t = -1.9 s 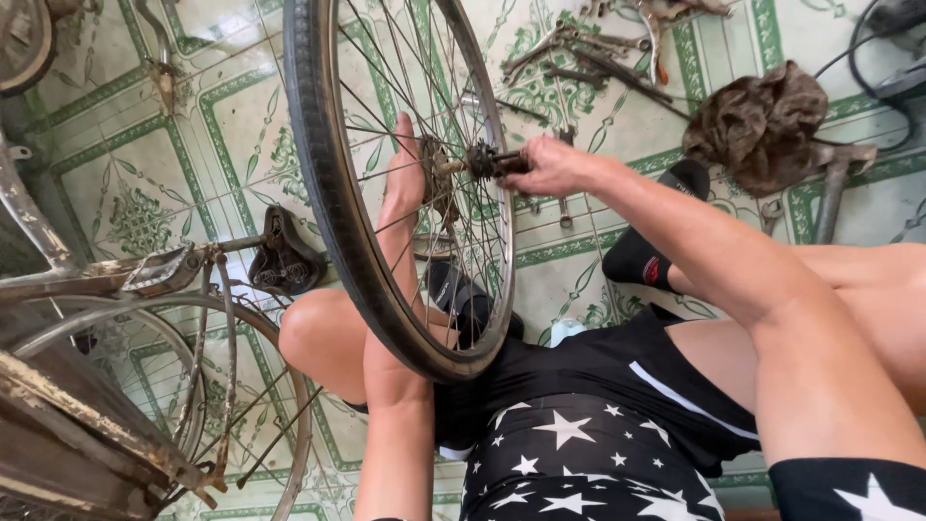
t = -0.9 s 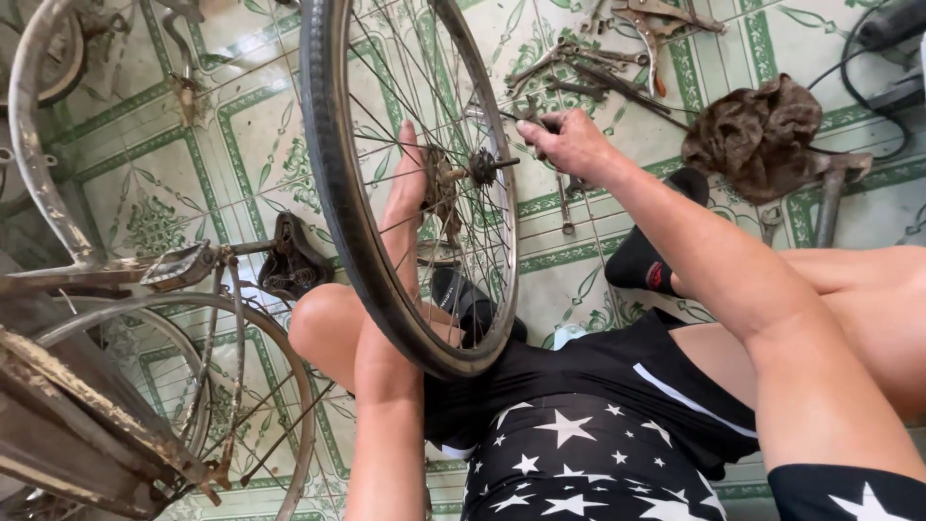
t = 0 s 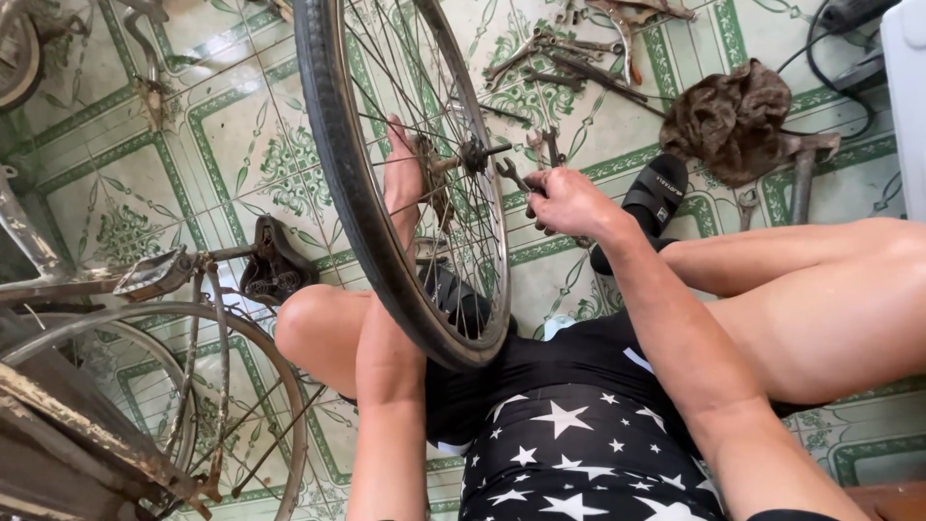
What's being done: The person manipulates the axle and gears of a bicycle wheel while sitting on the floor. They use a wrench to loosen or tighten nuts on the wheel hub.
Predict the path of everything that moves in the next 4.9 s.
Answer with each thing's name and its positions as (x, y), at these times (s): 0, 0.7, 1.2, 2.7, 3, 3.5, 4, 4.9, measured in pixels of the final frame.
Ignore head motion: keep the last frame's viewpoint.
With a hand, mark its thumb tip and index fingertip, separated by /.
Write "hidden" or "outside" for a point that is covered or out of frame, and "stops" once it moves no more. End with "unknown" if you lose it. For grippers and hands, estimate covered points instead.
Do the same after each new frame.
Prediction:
bicycle wheel: (415, 156) (411, 146) (417, 150) (416, 149) (408, 141) (389, 148) (358, 156) (347, 149)
silver open-end wrench: (527, 188) (534, 199) (534, 198) (505, 170) (533, 149) (619, 158) (583, 176) (573, 148)
left hand: (391, 127)/(392, 112) (402, 134)/(421, 120) (412, 139)/(417, 116) (405, 125)/(432, 137) (399, 128)/(430, 134) (383, 123)/(423, 128) (371, 126)/(411, 132) (368, 127)/(399, 127)
right hand: (532, 197)/(528, 179) (528, 188)/(521, 189) (528, 188)/(525, 171) (503, 186)/(506, 164) (531, 158)/(529, 144) (596, 145)/(598, 151) (577, 170)/(588, 171) (556, 159)/(552, 150)

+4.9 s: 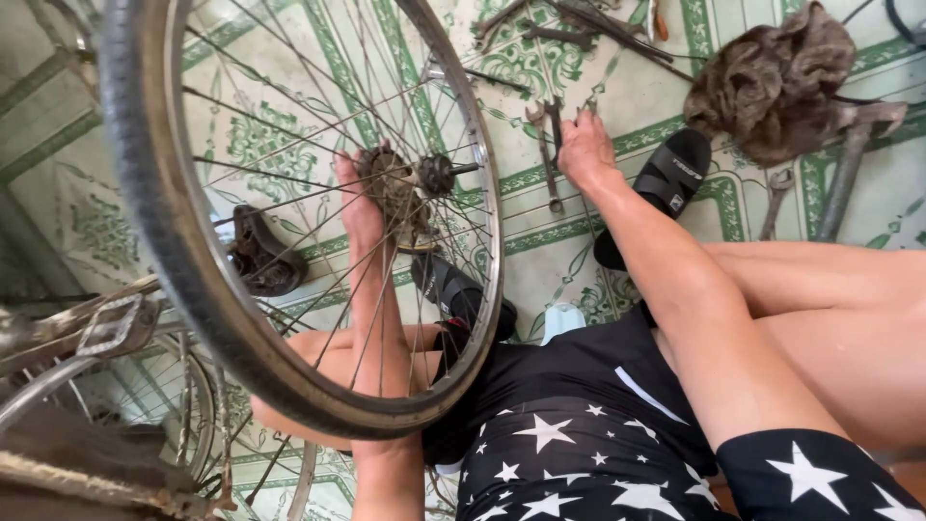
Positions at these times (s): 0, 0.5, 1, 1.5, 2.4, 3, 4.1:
bicycle wheel: (318, 185) (360, 182) (371, 179) stops
silver open-end wrench: (589, 130) (585, 148) (579, 181) stops
left hand: (337, 160)/(376, 145) (351, 141)/(397, 139) (348, 145)/(398, 154) (350, 147)/(400, 149) (352, 143)/(398, 146) (350, 146)/(396, 150) (348, 144)/(400, 157)
right hand: (568, 144)/(564, 132) (515, 136)/(506, 117) (492, 177)/(482, 155) (491, 174)/(482, 153) (493, 173)/(482, 147) (487, 162)/(495, 163) (488, 177)/(482, 154)

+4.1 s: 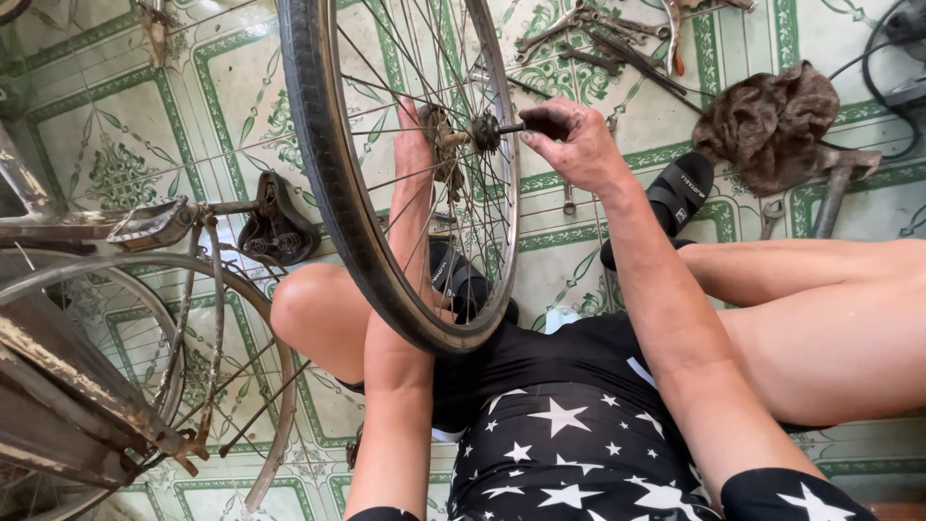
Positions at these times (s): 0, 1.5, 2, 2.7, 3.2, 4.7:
bicycle wheel: (411, 140) (410, 139) (405, 151) (406, 147) (396, 147) (368, 113)
combination wrench with ring end: (567, 194) (567, 194) (567, 194) (567, 194) (567, 194) (543, 139)
left hand: (399, 100)/(439, 126) (401, 102)/(438, 127) (403, 100)/(441, 124) (399, 102)/(437, 123) (401, 99)/(438, 121) (379, 93)/(420, 113)
right hand: (525, 138)/(522, 120) (531, 130)/(530, 104) (528, 131)/(527, 128) (532, 114)/(534, 118) (517, 143)/(516, 124) (540, 158)/(537, 148)

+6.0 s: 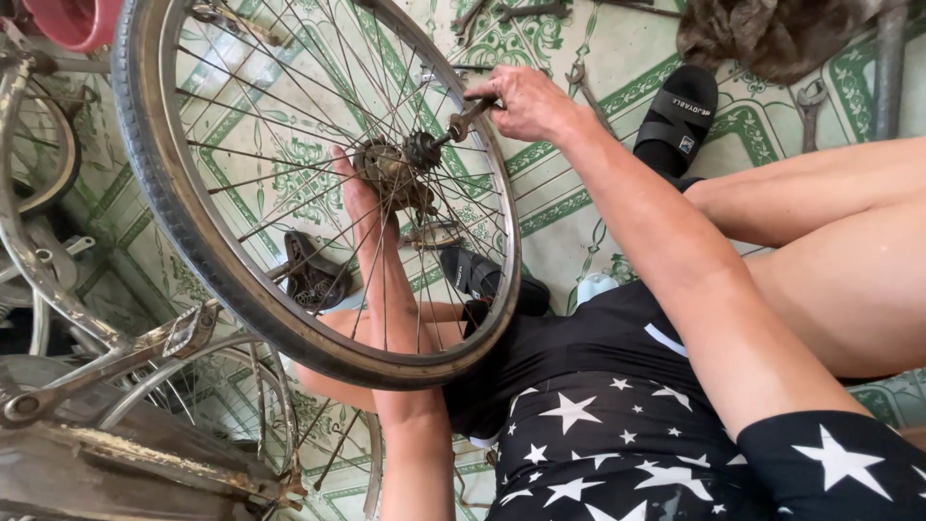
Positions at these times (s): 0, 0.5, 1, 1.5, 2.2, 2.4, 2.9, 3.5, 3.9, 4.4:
bicycle wheel: (326, 166) (332, 164) (381, 166) (390, 173) (379, 165) (382, 165) (387, 166) (393, 167) (406, 168) (400, 164)
combination wrench with ring end: (477, 110) (483, 135) (469, 234) (487, 181) (506, 141) (503, 143) (500, 144) (508, 186) (498, 217) (500, 133)
left hand: (328, 152)/(381, 147) (330, 148)/(378, 148) (348, 152)/(388, 149) (355, 157)/(373, 150) (353, 138)/(397, 156) (354, 139)/(402, 153) (359, 141)/(411, 146) (356, 135)/(402, 131) (356, 139)/(358, 141) (357, 129)/(375, 119)
right hand: (500, 114)/(470, 95) (500, 149)/(476, 139) (458, 209)/(467, 216) (508, 173)/(501, 155) (511, 143)/(499, 126) (509, 144)/(496, 129) (507, 147)/(492, 132) (506, 170)/(504, 158) (494, 193)/(497, 184) (517, 127)/(504, 105)

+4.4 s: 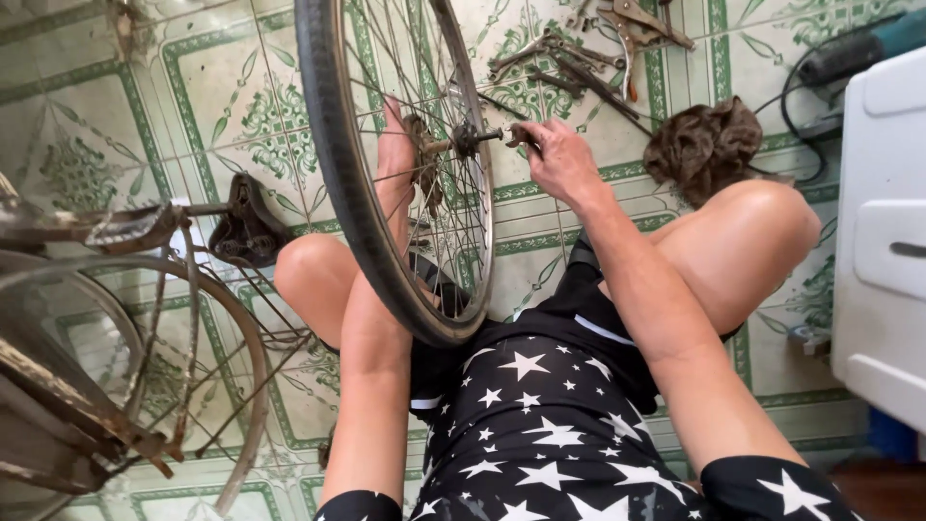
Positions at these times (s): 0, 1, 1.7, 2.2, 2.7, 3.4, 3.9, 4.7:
bicycle wheel: (405, 145) (397, 142) stops
combination wrench with ring end: (527, 140) (514, 191) (529, 155) (521, 156) (515, 190) (527, 159) (522, 156) (514, 157)
left hand: (386, 95)/(394, 98) (388, 100)/(429, 132) stops
right hand: (528, 147)/(521, 127) (508, 183)/(504, 182) (528, 160)/(523, 144) (523, 164)/(511, 151) (510, 186)/(505, 184) (530, 170)/(525, 163) (526, 165)/(511, 151) (522, 168)/(503, 152)

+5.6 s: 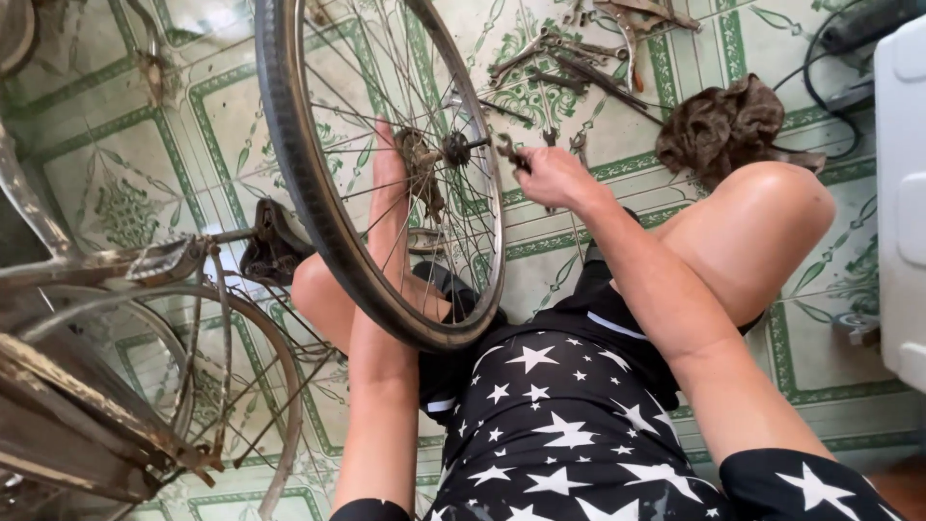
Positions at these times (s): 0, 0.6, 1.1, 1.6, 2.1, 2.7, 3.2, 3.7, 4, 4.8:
combination wrench with ring end: (521, 164) (516, 136) (511, 139) (514, 149) (524, 169) (512, 133) (511, 141) (523, 198) (528, 151) (516, 141)
right hand: (518, 174)/(515, 164) (514, 140)/(507, 116) (510, 144)/(500, 125) (512, 163)/(509, 152) (530, 178)/(527, 174) (519, 136)/(507, 112) (515, 149)/(502, 133) (520, 196)/(520, 199) (528, 161)/(521, 154) (520, 150)/(509, 134)

